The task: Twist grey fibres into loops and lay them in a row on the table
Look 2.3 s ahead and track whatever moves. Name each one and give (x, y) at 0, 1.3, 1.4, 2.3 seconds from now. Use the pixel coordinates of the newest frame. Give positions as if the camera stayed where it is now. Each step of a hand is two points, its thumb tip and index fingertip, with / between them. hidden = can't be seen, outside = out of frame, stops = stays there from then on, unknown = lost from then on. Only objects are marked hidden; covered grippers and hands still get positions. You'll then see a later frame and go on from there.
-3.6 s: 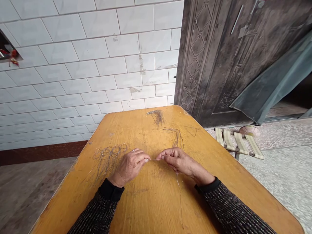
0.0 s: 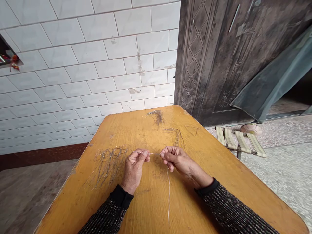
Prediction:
thin grey fibre strand: (168, 174) (167, 165) (168, 166) (176, 162)
left hand: (146, 153)/(149, 154) (169, 169)/(167, 173) (170, 171)/(167, 176) (175, 182)/(171, 188)
right hand: (160, 154)/(163, 158) (161, 152)/(166, 158) (162, 151)/(166, 156) (174, 140)/(179, 146)

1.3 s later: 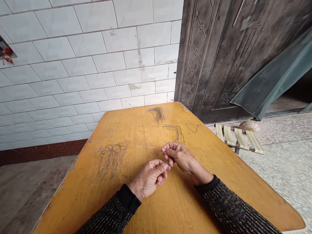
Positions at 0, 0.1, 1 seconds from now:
thin grey fibre strand: (167, 161) (168, 163) (176, 158)
left hand: (168, 165)/(166, 170) (170, 168)/(167, 172) (174, 178)/(171, 184)
right hand: (161, 149)/(165, 155) (162, 147)/(166, 153) (174, 136)/(179, 143)

